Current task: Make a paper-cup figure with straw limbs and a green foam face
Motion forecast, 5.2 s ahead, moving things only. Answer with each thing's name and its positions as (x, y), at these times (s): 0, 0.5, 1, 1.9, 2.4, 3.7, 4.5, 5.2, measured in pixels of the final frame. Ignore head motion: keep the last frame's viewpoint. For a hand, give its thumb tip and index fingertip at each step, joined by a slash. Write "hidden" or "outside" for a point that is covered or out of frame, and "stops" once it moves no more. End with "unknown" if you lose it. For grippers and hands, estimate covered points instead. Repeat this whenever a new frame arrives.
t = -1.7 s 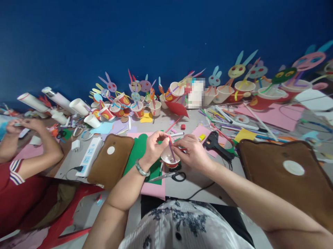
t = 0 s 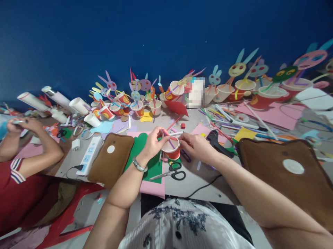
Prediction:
red paper cup with attached straws: (171, 148) (171, 145) (171, 144) (175, 145) (174, 145) (172, 140) stops
right hand: (180, 140)/(179, 144) (179, 141)/(180, 143) (179, 145)/(177, 132) (174, 148)/(169, 138) (173, 148)/(170, 136) (174, 149)/(169, 139) (179, 141)/(173, 139) (182, 141)/(175, 139)

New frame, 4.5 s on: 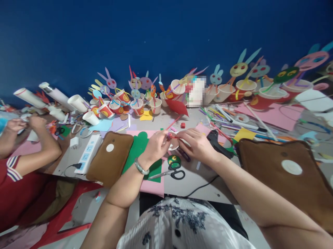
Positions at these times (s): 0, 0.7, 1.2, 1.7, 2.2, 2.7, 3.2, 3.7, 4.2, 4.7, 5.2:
red paper cup with attached straws: (173, 144) (173, 142) (173, 142) (170, 147) (169, 149) (170, 148) (169, 150) stops
left hand: (171, 139)/(171, 138) (170, 137)/(170, 138) (171, 138)/(172, 137) (172, 137)/(171, 137) (173, 139)/(171, 138) (174, 138)/(171, 137) (173, 136)/(168, 142) (171, 136)/(165, 143) (171, 135)/(168, 143) stops
right hand: (179, 140)/(173, 138) (182, 140)/(175, 138) (180, 141)/(178, 140) (176, 141)/(179, 142) (174, 141)/(178, 142) (177, 143)/(177, 141) (177, 142)/(176, 144) (176, 145)/(175, 146) (176, 145)/(174, 147) (176, 145)/(172, 145) (177, 144)/(172, 143)

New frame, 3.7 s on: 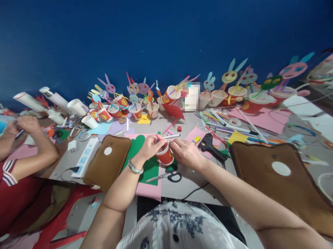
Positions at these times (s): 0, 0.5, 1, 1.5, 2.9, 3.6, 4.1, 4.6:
left hand: (167, 139)/(161, 146) (167, 138)/(164, 145) (168, 139)/(165, 145) (170, 138)/(164, 145) (169, 138)/(164, 145) (168, 138)/(165, 143) (169, 141)/(168, 133) (164, 135)/(167, 133)
right hand: (173, 148)/(172, 149) (173, 148)/(171, 149) (172, 148)/(169, 148) (173, 147)/(168, 145) (173, 147)/(168, 145) (174, 147)/(167, 143) (174, 143)/(170, 143) (175, 141)/(172, 140)

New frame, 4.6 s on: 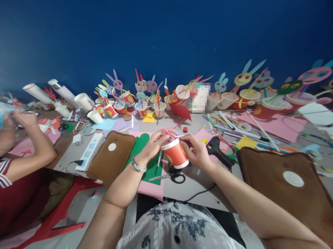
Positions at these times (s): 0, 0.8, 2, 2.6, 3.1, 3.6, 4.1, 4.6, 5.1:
red paper cup with attached straws: (175, 154) (172, 152) (172, 162) (173, 164) (176, 169) (177, 170) (173, 163) (171, 166) (173, 169)
left hand: (171, 135)/(174, 133) (167, 131)/(168, 133) (173, 138)/(174, 139) (175, 139)/(176, 141) (175, 140)/(175, 143) (175, 140)/(174, 143) (172, 140)/(172, 143) (175, 139)/(174, 142) (177, 143)/(175, 144)
right hand: (181, 141)/(178, 141) (179, 142)/(178, 142) (176, 144)/(177, 149) (174, 149)/(176, 152) (176, 149)/(178, 152) (176, 150)/(176, 153) (173, 147)/(179, 153) (173, 151)/(177, 155) (174, 151)/(178, 156)

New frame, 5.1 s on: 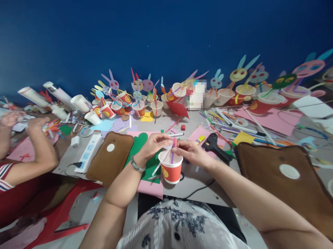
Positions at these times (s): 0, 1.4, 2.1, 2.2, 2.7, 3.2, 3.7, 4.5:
red paper cup with attached straws: (171, 167) (170, 167) (170, 168) (170, 168) (169, 167) (174, 148) stops
left hand: (174, 141)/(173, 142) (174, 143)/(172, 144) (175, 145)/(173, 145) (175, 146)/(173, 146) (177, 148)/(172, 146) (172, 141)/(171, 134) (179, 159)/(178, 137) (181, 160)/(181, 139)
right hand: (171, 149)/(176, 154) (170, 152)/(171, 155) (170, 153)/(171, 156) (171, 154)/(171, 156) (169, 153)/(169, 156) (179, 136)/(179, 139) (180, 137)/(181, 139) (178, 144)/(177, 147)

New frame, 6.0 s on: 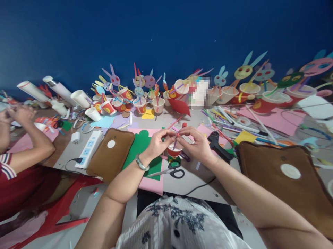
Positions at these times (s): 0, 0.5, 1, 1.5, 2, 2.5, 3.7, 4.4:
red paper cup with attached straws: (174, 148) (176, 148) (174, 150) (174, 150) (176, 157) (174, 156) (176, 153) (176, 155)
left hand: (178, 138)/(176, 135) (179, 139)/(176, 136) (176, 140)/(177, 139) (178, 141)/(176, 142) (180, 142)/(177, 145) (174, 138)/(174, 139) (180, 144)/(180, 142) (180, 144)/(177, 144)
right hand: (177, 137)/(179, 136) (179, 138)/(179, 138) (180, 142)/(177, 142) (179, 144)/(179, 147) (179, 144)/(179, 147) (178, 141)/(176, 142) (182, 144)/(181, 146) (180, 144)/(181, 146)

